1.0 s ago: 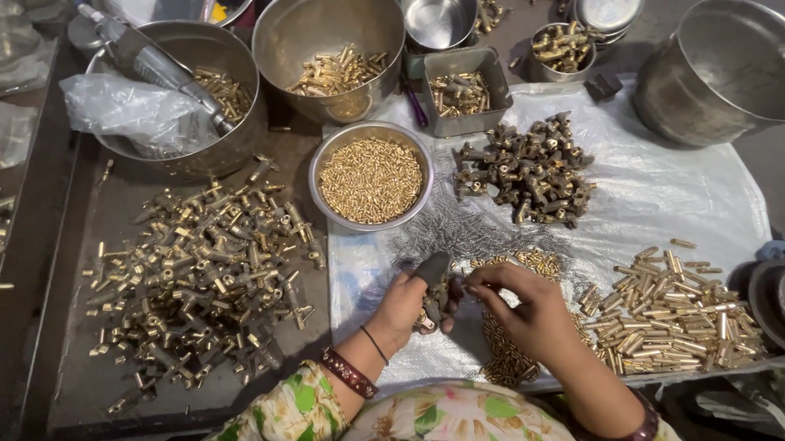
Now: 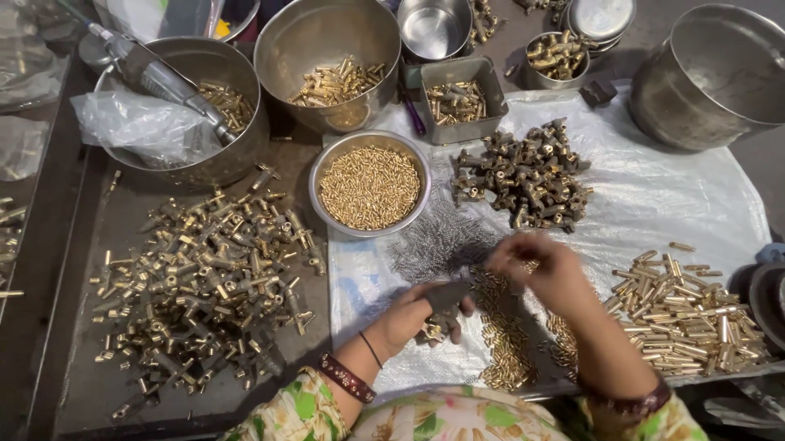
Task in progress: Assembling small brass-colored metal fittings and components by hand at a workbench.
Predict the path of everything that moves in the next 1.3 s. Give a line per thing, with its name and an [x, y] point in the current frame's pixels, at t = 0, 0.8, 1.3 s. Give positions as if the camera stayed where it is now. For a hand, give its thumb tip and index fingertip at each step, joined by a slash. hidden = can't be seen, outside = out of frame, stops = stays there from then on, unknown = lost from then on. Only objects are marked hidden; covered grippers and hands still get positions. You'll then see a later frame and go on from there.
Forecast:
small dark brass fitting: hidden [551, 210] [465, 277]
left hand: [448, 290]/[466, 302] [454, 300]/[466, 309] [443, 281]/[461, 275]
right hand: [500, 262]/[502, 254] [535, 211]/[547, 192] [475, 285]/[470, 254]

